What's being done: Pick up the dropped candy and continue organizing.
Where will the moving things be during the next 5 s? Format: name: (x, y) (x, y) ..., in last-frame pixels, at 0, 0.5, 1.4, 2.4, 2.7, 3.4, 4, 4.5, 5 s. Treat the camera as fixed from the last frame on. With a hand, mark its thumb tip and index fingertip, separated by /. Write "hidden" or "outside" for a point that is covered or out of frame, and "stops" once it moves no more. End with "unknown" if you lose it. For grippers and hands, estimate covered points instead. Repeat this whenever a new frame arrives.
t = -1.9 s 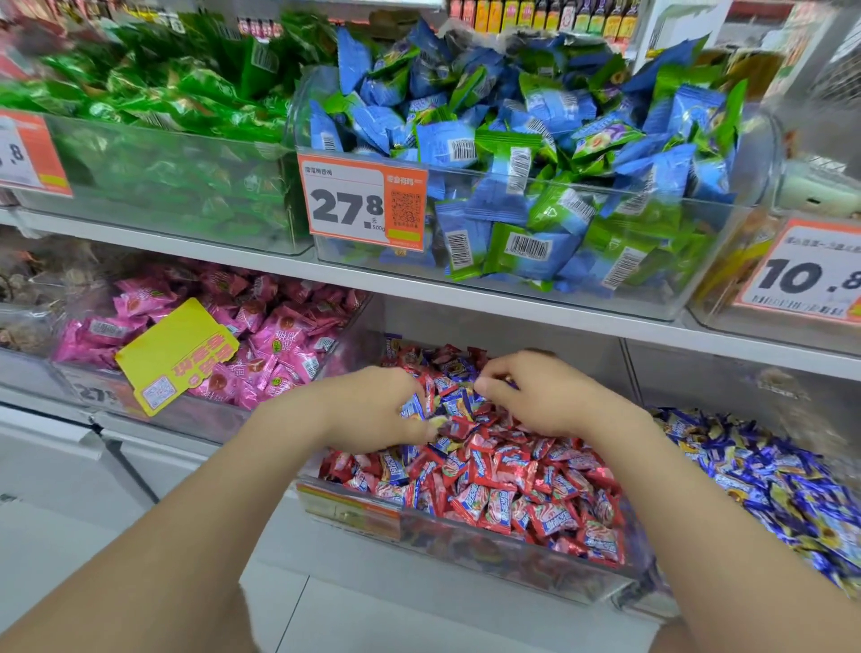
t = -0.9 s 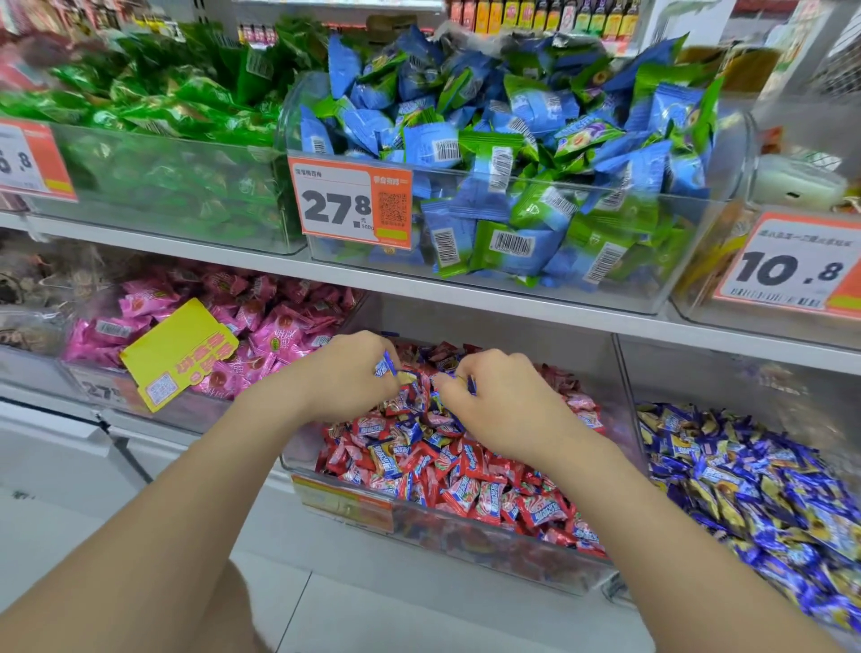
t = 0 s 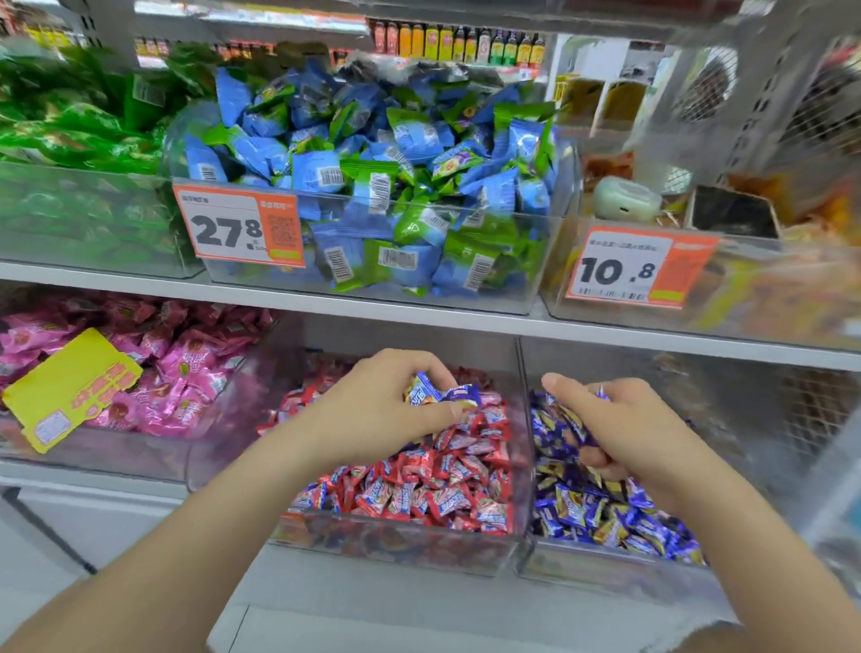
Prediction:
bunch of blue-and-gold candies: hidden hidden hidden hidden hidden (372, 389) (401, 377) (383, 383) (386, 367)
left hand: (468, 405)/(451, 403) (643, 482)/(626, 401) (345, 392)/(376, 386) (343, 391)/(313, 401) (313, 401)/(330, 407) (331, 375)/(302, 398) (357, 410)/(353, 403) (321, 363)/(322, 390) (365, 404)/(323, 394)
right hand: (540, 382)/(578, 431) (612, 503)/(620, 430) (424, 399)/(399, 401) (406, 379)/(402, 392) (409, 385)/(376, 383) (358, 396)/(368, 384) (385, 346)/(408, 379) (361, 383)/(369, 383) (377, 369)/(402, 385)

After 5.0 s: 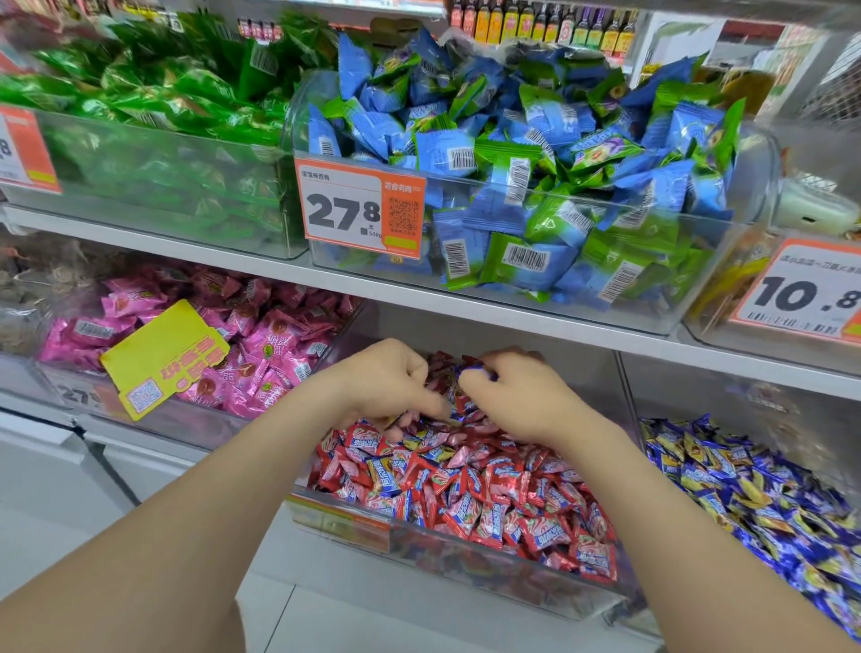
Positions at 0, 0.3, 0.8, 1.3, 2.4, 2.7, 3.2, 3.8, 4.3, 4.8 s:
bunch of blue-and-gold candies: hidden hidden (407, 385) hidden (468, 390) (472, 415) (469, 414) (451, 380) (624, 450) hidden
bunch of blue-and-gold candies: (478, 373) (504, 373) hidden hidden (518, 400) (529, 424) (565, 426) (535, 410) (748, 452) hidden
left hand: (453, 411)/(411, 395) (447, 470)/(452, 446) (443, 394)/(398, 405) (416, 454)/(420, 429) (484, 401)/(495, 389) (503, 444)/(496, 430) (475, 442)/(475, 413) (473, 392)/(462, 398) (657, 471)/(652, 468) (762, 552)/(754, 463)
right hand: (467, 374)/(495, 395) (483, 374)/(499, 393) (475, 369)/(483, 376) (439, 409)/(429, 389) (530, 396)/(533, 395) (535, 403)/(545, 407) (569, 404)/(574, 419) (540, 391)/(541, 405) (746, 441)/(744, 457) (805, 546)/(764, 465)

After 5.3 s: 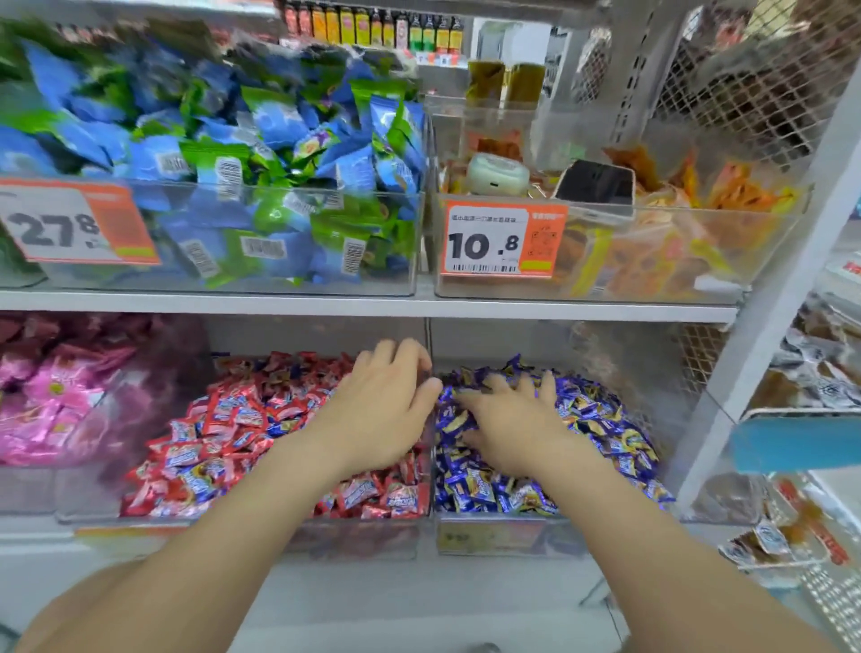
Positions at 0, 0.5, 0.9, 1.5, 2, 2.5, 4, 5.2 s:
handful of red-wrapped candies: hidden hidden (296, 361) (285, 357) (288, 398) (265, 412) hidden hidden
left hand: (433, 379)/(424, 376) (251, 372)/(227, 358) (243, 353)/(238, 356) (272, 323)/(289, 348) (276, 392)/(281, 376) (255, 444)/(273, 386) (193, 405)/(207, 370) (181, 448)/(198, 422)
right hand: (466, 431)/(459, 394) (305, 383)/(316, 361) (272, 379)/(301, 373) (265, 412)/(280, 389) (300, 465)/(290, 380) (283, 414)/(282, 377) (238, 442)/(253, 396) (254, 416)/(285, 422)

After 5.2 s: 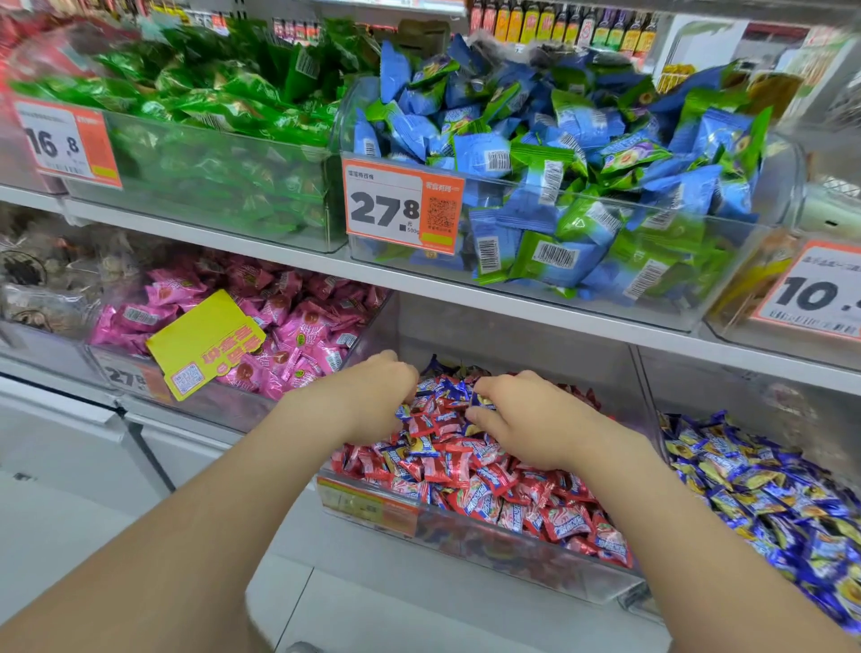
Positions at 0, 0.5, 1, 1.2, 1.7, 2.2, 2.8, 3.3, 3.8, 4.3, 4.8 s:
bunch of blue-and-gold candies: hidden (411, 405) (406, 422) (412, 406) (442, 356) (434, 384) (431, 377) (460, 375) (483, 365) (624, 415) hidden
bunch of blue-and-gold candies: hidden (510, 372) (531, 368) (536, 367) (514, 368) (495, 370) (467, 383) (511, 377) (552, 384) (750, 450) hidden
left hand: (393, 420)/(405, 399) (452, 419)/(395, 417) (439, 464)/(408, 446) (438, 429)/(416, 413) (464, 357)/(445, 368) (446, 395)/(444, 389) (422, 354)/(415, 362) (477, 390)/(474, 375) (499, 373)/(494, 370) (655, 422)/(657, 429) (802, 530)/(785, 432)
right hand: (466, 410)/(492, 423) (489, 368)/(524, 398) (503, 353)/(497, 387) (507, 346)/(512, 391) (462, 400)/(501, 408) (474, 366)/(475, 372) (455, 394)/(467, 398) (501, 355)/(522, 381) (517, 378)/(523, 396) (719, 455)/(718, 445) (801, 549)/(754, 450)

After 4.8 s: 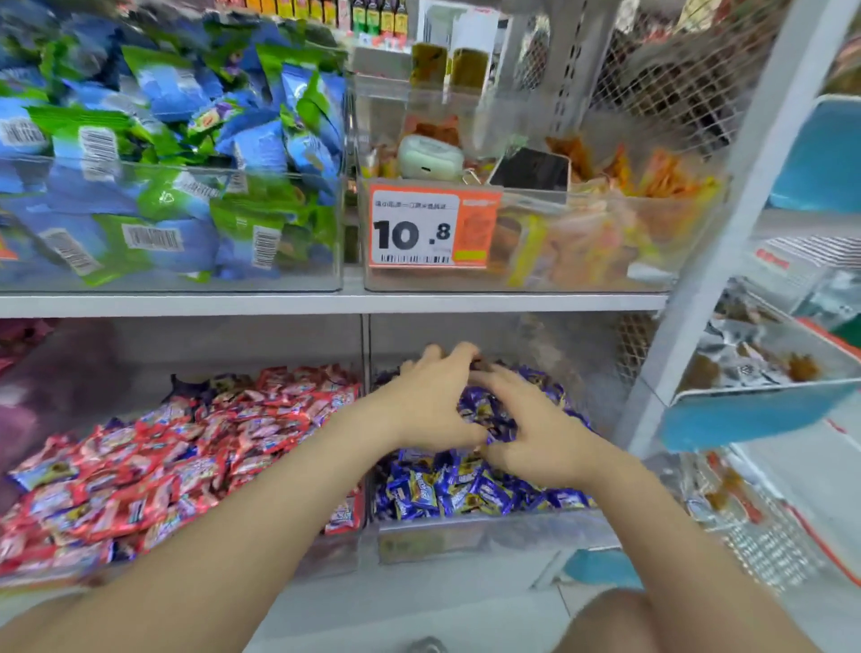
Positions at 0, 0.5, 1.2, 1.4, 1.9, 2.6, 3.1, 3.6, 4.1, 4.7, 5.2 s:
bunch of blue-and-gold candies: hidden hidden hidden hidden hidden (101, 444) (111, 490) (97, 420) hidden hidden (158, 398)
bunch of blue-and-gold candies: hidden hidden hidden hidden hidden (212, 413) (237, 404) (224, 422) (212, 440) (221, 406) (229, 379)
left hand: (486, 434)/(477, 355) (269, 414)/(252, 427) (68, 541)/(102, 490) (78, 530)/(110, 490) (130, 525)/(176, 478) (119, 448)/(139, 424) (131, 551)/(139, 531) (95, 428)/(110, 424) (135, 379)/(154, 375) (214, 391)/(212, 390) (179, 383)/(182, 396)
right hand: (487, 450)/(463, 377) (322, 441)/(289, 447) (203, 481)/(174, 455) (170, 462)/(199, 464) (209, 457)/(178, 428) (189, 444)/(180, 428) (239, 426)/(192, 417) (208, 409)/(194, 423) (205, 457)/(196, 443) (247, 355)/(264, 368) (207, 395)/(198, 393)

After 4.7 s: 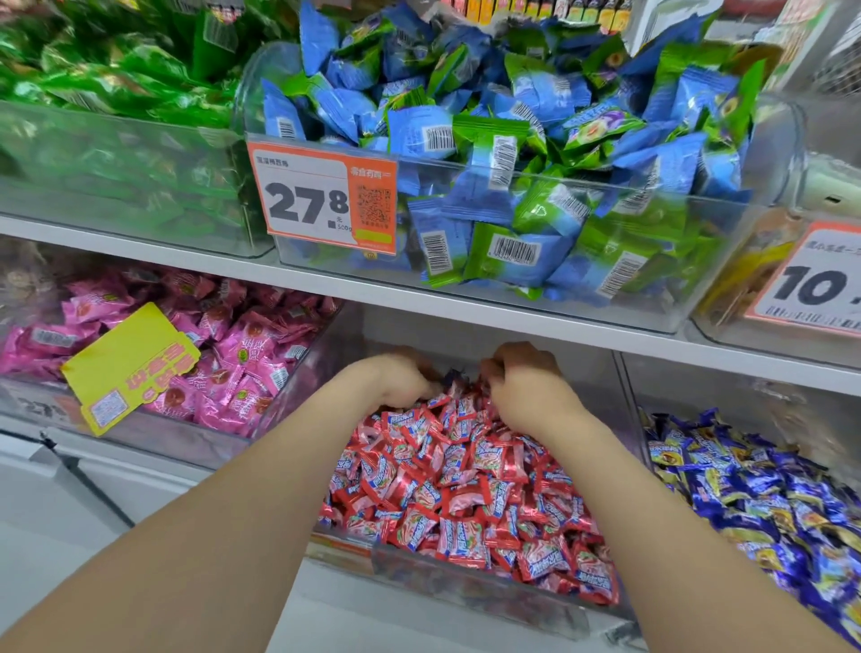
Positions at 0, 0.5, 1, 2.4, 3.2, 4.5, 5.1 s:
bunch of blue-and-gold candies: hidden (413, 388) (421, 378) (560, 466) hidden hidden hidden
bunch of blue-and-gold candies: (469, 412) (477, 387) (533, 429) (732, 447) (784, 477) hidden hidden
handful of red-wrapped candies: hidden hidden hidden hidden hidden (433, 409) (454, 425)
left hand: (442, 389)/(433, 385) (431, 378)/(431, 391) (444, 386)/(441, 397) (567, 432)/(583, 451) (784, 508)/(798, 515) (414, 370)/(433, 411) (393, 420)/(439, 407)
right hand: (486, 364)/(495, 379) (458, 398)/(446, 392) (517, 404)/(492, 407) (693, 423)/(704, 469) (776, 500)/(765, 442) (435, 474)/(437, 420) (494, 492)/(469, 405)

